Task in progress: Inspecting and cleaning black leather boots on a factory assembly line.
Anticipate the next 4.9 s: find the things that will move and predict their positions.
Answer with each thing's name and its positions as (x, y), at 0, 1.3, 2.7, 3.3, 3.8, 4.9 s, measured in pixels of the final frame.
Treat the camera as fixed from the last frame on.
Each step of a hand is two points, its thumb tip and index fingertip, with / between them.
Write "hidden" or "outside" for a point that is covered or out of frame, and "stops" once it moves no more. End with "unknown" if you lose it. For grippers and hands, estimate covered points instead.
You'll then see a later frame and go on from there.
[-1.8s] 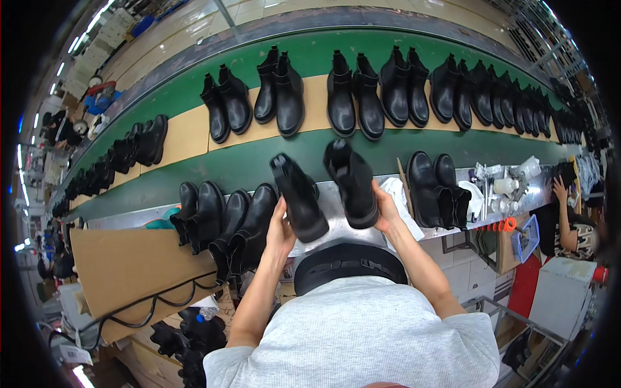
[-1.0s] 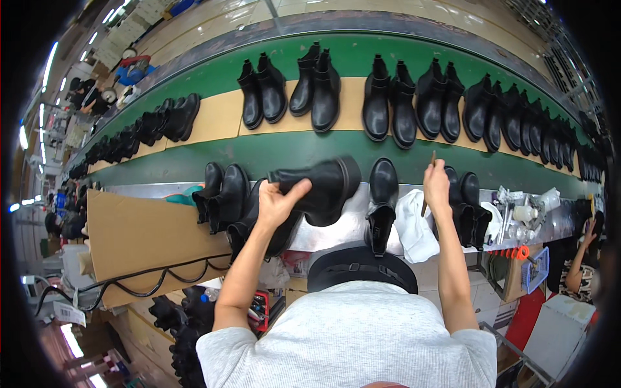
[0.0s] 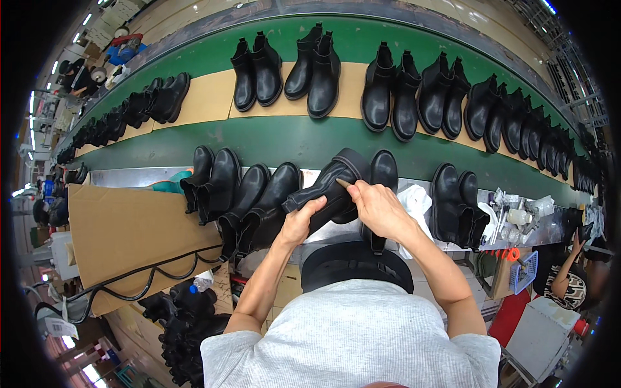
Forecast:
black leather ankle boot: (328, 189) (333, 189) (359, 222) stops
black leather ankle boot: (382, 184) (382, 184) (383, 192) (361, 216) (361, 231) (365, 232)
pointed wooden stick: (349, 187) (356, 187) (429, 193) (373, 232) (365, 250) (371, 251)
left hand: (321, 199)/(329, 190) (326, 203)/(335, 193) (365, 227)/(372, 186) (365, 194)/(369, 196) (368, 211)/(371, 215) (371, 212)/(375, 216)
right hand: (352, 185)/(359, 197) (358, 185)/(363, 198) (409, 174)/(415, 186) (375, 234)/(380, 238) (367, 251)/(377, 254) (373, 249)/(382, 258)

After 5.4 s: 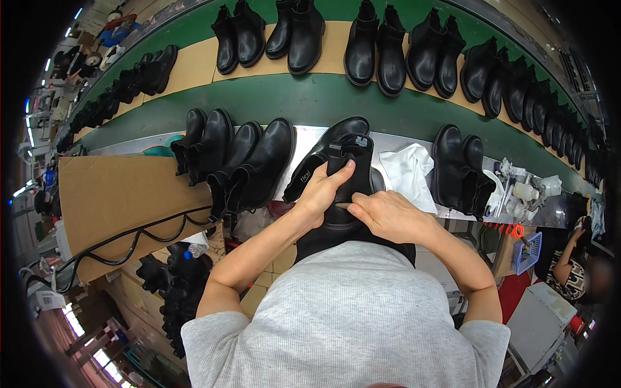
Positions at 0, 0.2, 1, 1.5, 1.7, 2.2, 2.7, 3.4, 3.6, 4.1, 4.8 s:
black leather ankle boot: (346, 184) (347, 182) (382, 131) (364, 137) (374, 144) (369, 150) (424, 151) (418, 177) (395, 184) (375, 181) (375, 176)
pointed wooden stick: (346, 207) (349, 203) (433, 152) (430, 148) (424, 154) stops
large white cloth: (408, 175) (408, 175) (408, 175) (408, 175) (408, 175) (410, 169) (480, 265) (484, 232) (504, 228) (410, 228) (412, 230)
left hand: (352, 162)/(360, 166) (353, 158)/(359, 162) (379, 118)/(357, 102) (381, 164)/(383, 141) (361, 194)/(372, 179) (362, 193)/(346, 144) (391, 185)/(395, 137) (404, 175)/(401, 146) (382, 162)/(388, 152) (376, 178)/(383, 169) (378, 182)/(385, 172)
right hand: (352, 209)/(365, 213) (357, 204)/(371, 207) (421, 146)/(419, 116) (422, 158)/(430, 148) (403, 161)/(401, 140) (424, 181)/(427, 166) (515, 235)/(510, 233) (510, 221)/(514, 216) (530, 212)/(526, 206) (384, 205)/(392, 199) (388, 206)/(396, 202)

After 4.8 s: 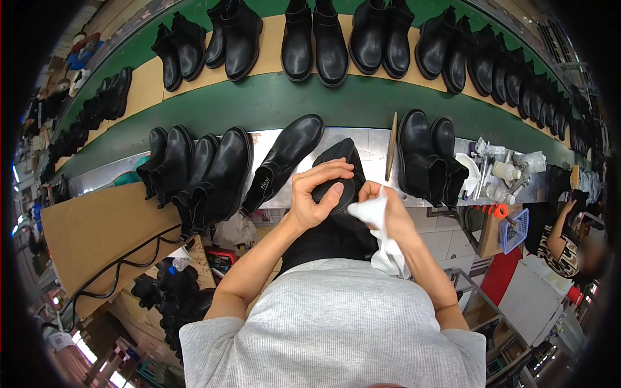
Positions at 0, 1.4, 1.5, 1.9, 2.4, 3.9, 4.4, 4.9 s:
black leather ankle boot: (338, 182) (348, 183) stops
right hand: (355, 211)/(362, 206) (362, 209)/(368, 208) (359, 206)/(364, 209) (358, 202)/(358, 202) (354, 204)/(356, 205) (357, 199)/(359, 203) (358, 197)/(356, 198) (359, 194)/(354, 195)

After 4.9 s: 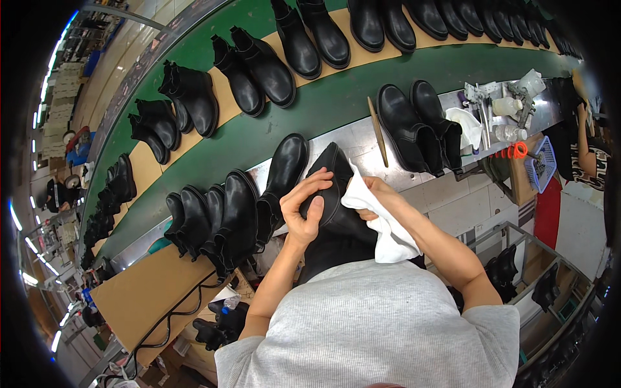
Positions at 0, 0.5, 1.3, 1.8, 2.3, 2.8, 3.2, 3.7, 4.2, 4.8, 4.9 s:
black leather ankle boot: (332, 190) (336, 195) (355, 192) (357, 183) (351, 193) (344, 195) (331, 191) (328, 187) (334, 192) (320, 184) (320, 184)
large white cloth: (378, 218) (366, 189) (390, 159) stops
small white rag: (464, 127) (464, 127) (457, 124) (497, 119) (475, 125) (396, 214) (379, 219) (373, 222) (385, 204) (491, 121) (480, 113)
left hand: (322, 200)/(329, 185) (318, 198)/(324, 184) (318, 196)/(321, 183) (312, 181)/(319, 168) (315, 189)/(320, 176) (321, 188)/(328, 173) (322, 192)/(328, 176) (323, 192)/(329, 177) (307, 210)/(300, 189) (258, 224)/(263, 217) (230, 212)/(236, 206)
right hand: (349, 195)/(344, 197) (345, 154)/(348, 153) (471, 121)/(469, 117) (509, 113)/(507, 104) (490, 119)/(498, 106) (380, 195)/(360, 167) (352, 201)/(335, 175) (351, 203)/(336, 177) (377, 166)/(358, 163) (504, 93)/(512, 79) (470, 102)/(474, 81)

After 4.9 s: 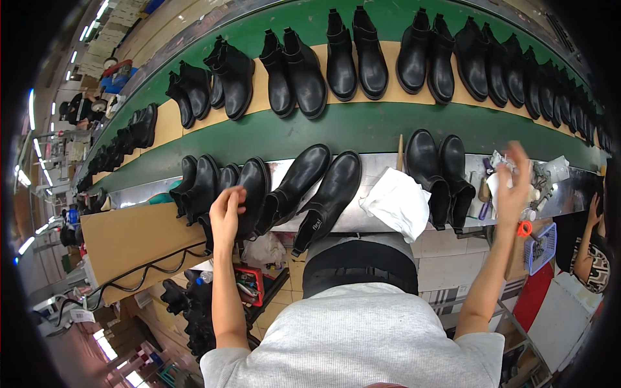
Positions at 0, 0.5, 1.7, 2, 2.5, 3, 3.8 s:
black leather ankle boot: (329, 201) (333, 196) (331, 195) (331, 195) (331, 195) (331, 195) (328, 182)
large white cloth: (397, 203) (397, 203) (397, 203) (397, 203) (397, 203) (387, 201) (431, 236)
small white rag: (497, 184) (497, 184) (497, 184) (507, 179) (502, 188) (513, 179) (513, 179)
left hand: (240, 194)/(248, 190) (291, 187)/(295, 188) (344, 203)/(331, 157) (346, 191)/(329, 151) (342, 187)/(326, 150) (344, 187)/(327, 149) (333, 150)/(308, 128)
right hand: (495, 171)/(505, 154) (344, 192)/(355, 199) (354, 147)/(358, 146) (502, 184)/(505, 184) (516, 188)/(526, 180) (402, 196)/(404, 174) (457, 246)/(459, 245)

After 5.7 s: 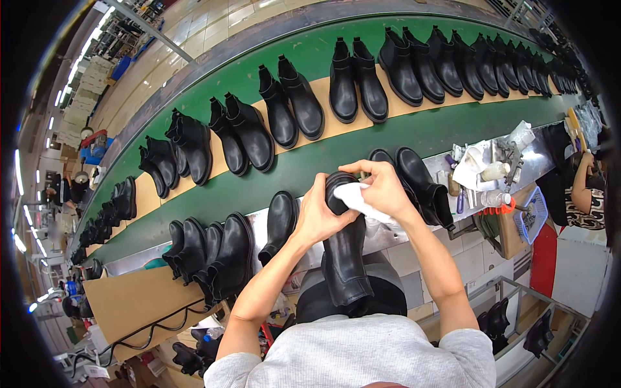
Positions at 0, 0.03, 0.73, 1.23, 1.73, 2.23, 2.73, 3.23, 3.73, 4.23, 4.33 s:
black leather ankle boot: (344, 244) (344, 245) (349, 244) (354, 243) (356, 228) (367, 219) (368, 216) (366, 217) (357, 224) (350, 228) (353, 231)
large white cloth: (369, 209) (371, 209) (364, 206) (373, 205) (437, 196) (451, 188) stops
small white rag: (472, 166) (472, 166) (472, 166) (472, 166) (472, 166) (474, 168) (470, 172) (485, 181) (471, 195) (470, 191) (404, 199)
left hand: (358, 212)/(337, 181) (358, 211)/(337, 180) (360, 209)/(339, 182) (358, 207)/(337, 180) (356, 195)/(332, 173) (358, 187)/(332, 172) (361, 183)/(335, 165) (367, 184)/(340, 167) (359, 189)/(333, 171) (356, 199)/(328, 169) (358, 202)/(331, 170)
right hand: (355, 194)/(343, 174) (355, 192)/(343, 175) (351, 190)/(345, 168) (350, 184)/(347, 170) (445, 151)/(430, 144) (469, 161)/(467, 154) (478, 177)/(476, 165) (497, 172)/(496, 167) (478, 194)/(492, 177) (453, 164)/(455, 134) (398, 184)/(387, 137)

